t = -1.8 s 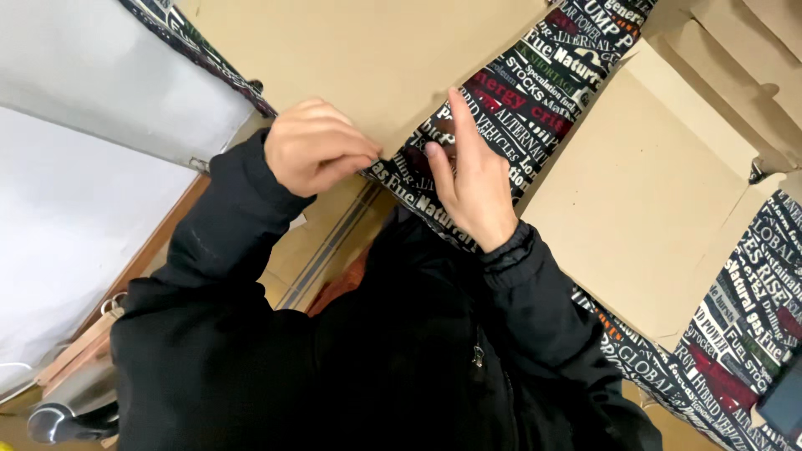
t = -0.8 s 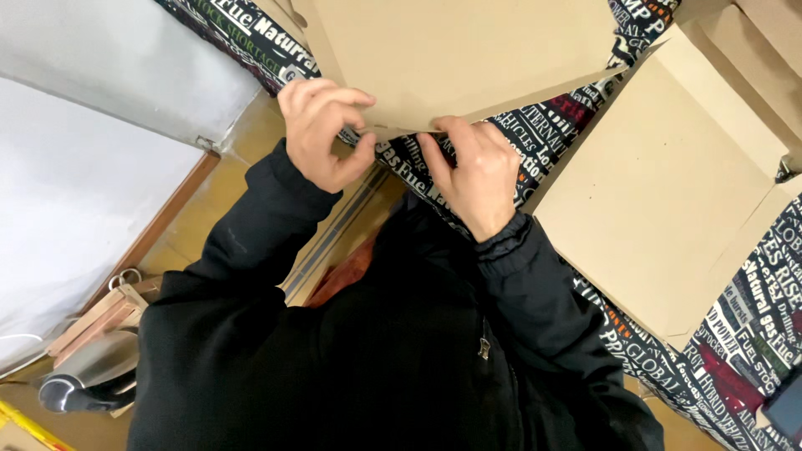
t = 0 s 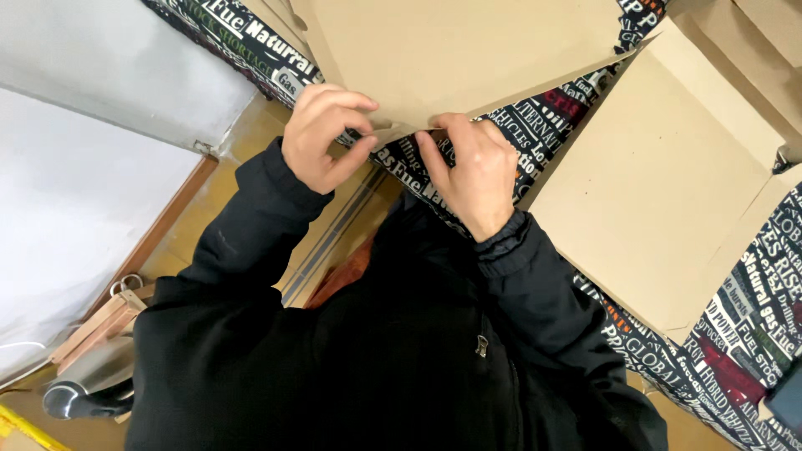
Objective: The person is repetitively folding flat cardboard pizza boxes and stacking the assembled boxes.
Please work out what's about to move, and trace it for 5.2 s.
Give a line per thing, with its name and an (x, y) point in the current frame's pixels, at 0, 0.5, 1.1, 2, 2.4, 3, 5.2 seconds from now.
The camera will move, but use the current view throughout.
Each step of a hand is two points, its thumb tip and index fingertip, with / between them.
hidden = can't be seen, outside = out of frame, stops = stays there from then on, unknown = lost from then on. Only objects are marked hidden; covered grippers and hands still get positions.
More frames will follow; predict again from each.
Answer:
brown cardboard pizza box lid: (451, 44) (462, 44) (633, 151) (627, 248) (614, 243) (668, 204) hidden
left hand: (371, 132)/(367, 135) (392, 152)/(380, 119) (368, 194)/(378, 191) (420, 211)/(444, 222) (412, 200)/(439, 206) (467, 152)/(480, 159) unknown
right hand: (424, 129)/(434, 125) (421, 137)/(432, 127) (777, 305)/outside outside outside/(792, 258) outside (748, 327)/(750, 315)

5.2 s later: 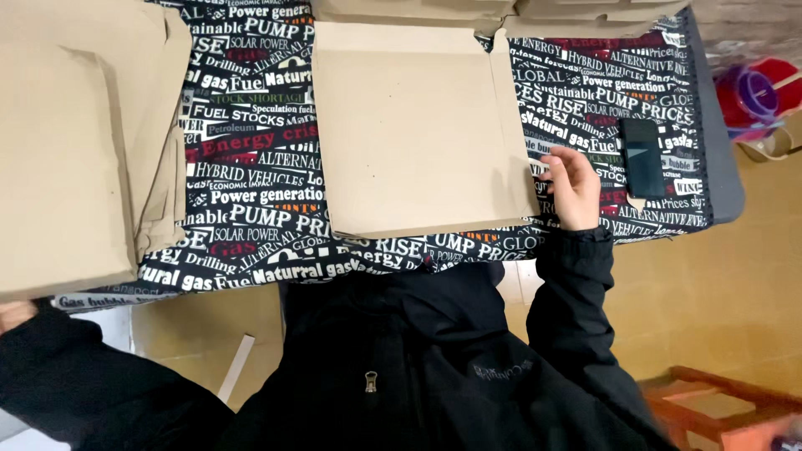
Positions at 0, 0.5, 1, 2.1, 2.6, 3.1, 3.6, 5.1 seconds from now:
brown cardboard pizza box lid: hidden (160, 131) (330, 111) (691, 139) (721, 139) (607, 114) (444, 133) (456, 146)
brown cardboard pizza box base: (420, 132) (420, 132) hidden (417, 133) (430, 142) (446, 138) (499, 231) (466, 251)
right hand: (556, 158)/(552, 148) (500, 211)/(481, 168) (545, 187)/(518, 143) outside outside (596, 179)/(676, 127) (368, 227)/(357, 194) (563, 225)/(552, 220)

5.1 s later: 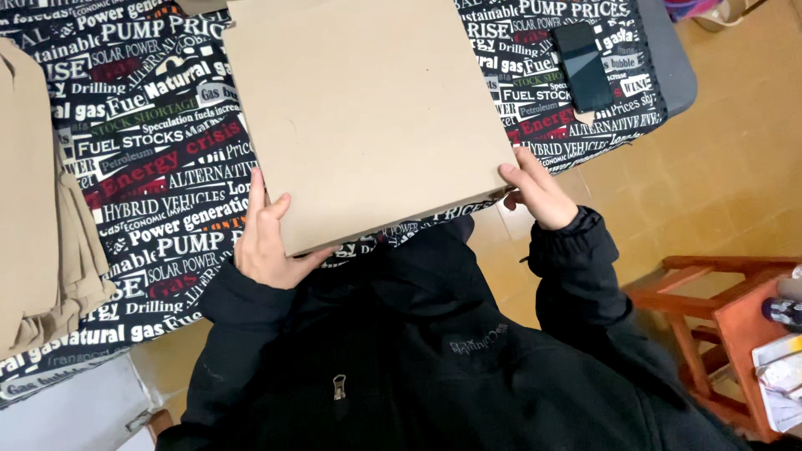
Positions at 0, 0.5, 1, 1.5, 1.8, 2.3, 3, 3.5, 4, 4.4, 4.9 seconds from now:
brown cardboard pizza box lid: (370, 113) (370, 109) (361, 112) (350, 110) (360, 105) (358, 104) (341, 99) (342, 98) (336, 112) (337, 118) (335, 123)
brown cardboard pizza box base: (414, 220) (403, 219) (395, 218) (391, 216) (391, 218) (391, 223) (380, 213) (383, 213) (383, 225) (381, 225) (375, 229)
left hand: (336, 241)/(288, 204) (321, 240)/(303, 188) (254, 159)/(224, 109) (239, 5)/(221, 17) (247, 2)/(229, 28) outside outside/(214, 3) outside/(223, 14) outside/(185, 16) (221, 0)/(202, 30) (221, 80)/(177, 45)
right hand: (507, 165)/(498, 162) (490, 177)/(495, 161) (474, 157)/(494, 132) (469, 114)/(477, 94) (478, 117)/(471, 102) (474, 116)/(482, 90) (456, 105)/(459, 80) (459, 105)/(459, 82) (451, 107)/(445, 87) (448, 108)/(443, 89) (450, 117)/(440, 91)

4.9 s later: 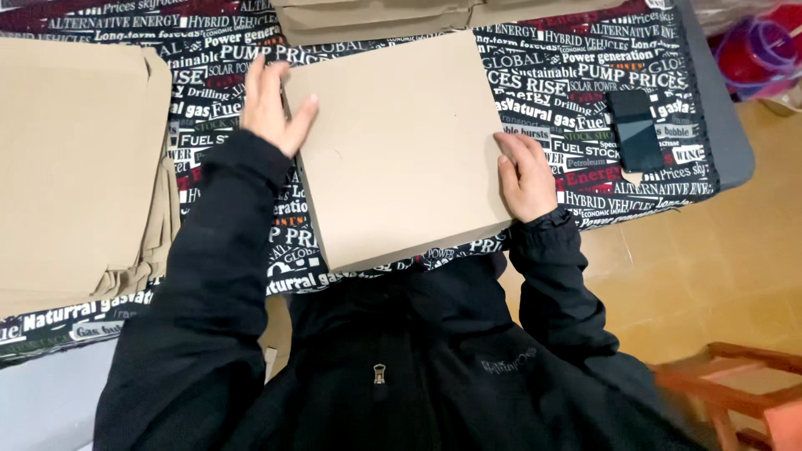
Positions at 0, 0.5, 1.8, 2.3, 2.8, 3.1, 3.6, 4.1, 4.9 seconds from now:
brown cardboard pizza box lid: (401, 148) (402, 170) outside outside outside outside outside outside outside
brown cardboard pizza box base: (420, 248) (429, 272) hidden hidden hidden hidden hidden hidden hidden
left hand: (315, 100)/(286, 68) (359, 282)/(354, 237) outside unknown
right hand: (506, 157)/(500, 133) (501, 179)/(508, 151) (511, 60)/(500, 38) (457, 159)/(449, 138) outside outside outside outside outside

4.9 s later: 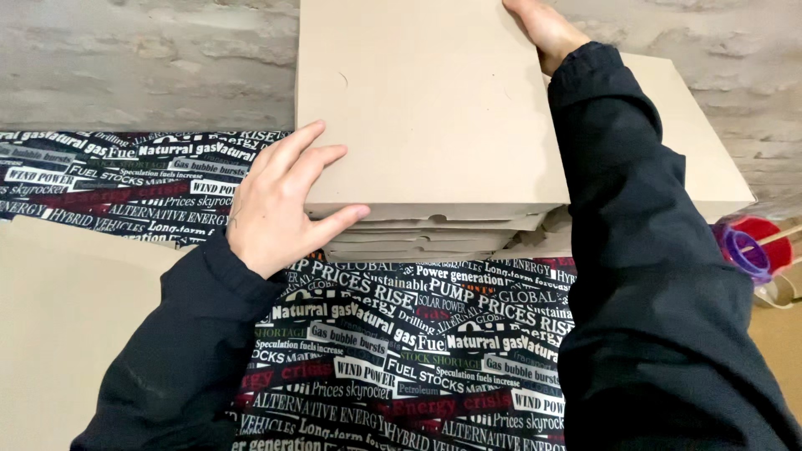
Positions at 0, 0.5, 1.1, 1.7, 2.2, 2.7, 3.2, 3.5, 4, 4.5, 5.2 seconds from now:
brown cardboard pizza box lid: (426, 98) (422, 101) (423, 244) (423, 244) (423, 244) hidden hidden hidden hidden hidden hidden
brown cardboard pizza box base: (56, 319) (56, 319) (56, 319) (57, 326) (195, 342) (329, 385) (333, 377) (329, 375) (369, 365) (389, 357) (418, 341)
left hand: (364, 211)/(339, 152) (364, 199)/(334, 143) (259, 351)/(221, 316) outside outside outside outside outside outside outside outside
right hand: (496, 1)/(480, 14) (497, 16)/(513, 23) (622, 222)/(614, 220) (473, 428)/(468, 414) outside/(438, 433) (466, 440)/(468, 405) (504, 438)/(491, 397) (503, 426)/(482, 384) (539, 367)/(511, 347) (528, 355)/(511, 350) outside

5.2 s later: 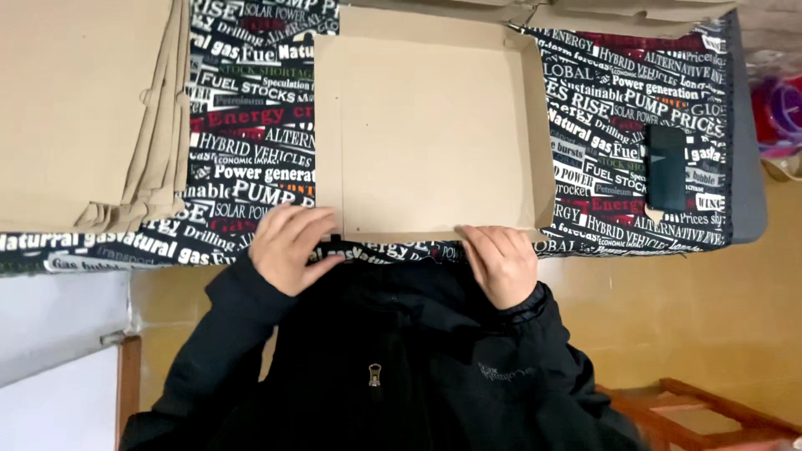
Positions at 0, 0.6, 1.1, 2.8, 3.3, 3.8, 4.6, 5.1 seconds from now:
brown cardboard pizza box base: (432, 132) (437, 131) (456, 130) (445, 108) (425, 100) (418, 110) (437, 104) (437, 104)
brown cardboard pizza box lid: (63, 94) (63, 94) (63, 94) (63, 94) (63, 94) outside (100, 158) (140, 152)
left hand: (345, 254)/(334, 222) (332, 230)/(323, 206) (367, 237)/(366, 212) unknown
right hand: (462, 241)/(461, 229) (470, 234)/(466, 227) (475, 232)/(471, 224) (441, 202)/(442, 194) (422, 190)/(426, 173) (397, 209)/(398, 197) (355, 97)/(373, 71) (362, 78)/(366, 56)

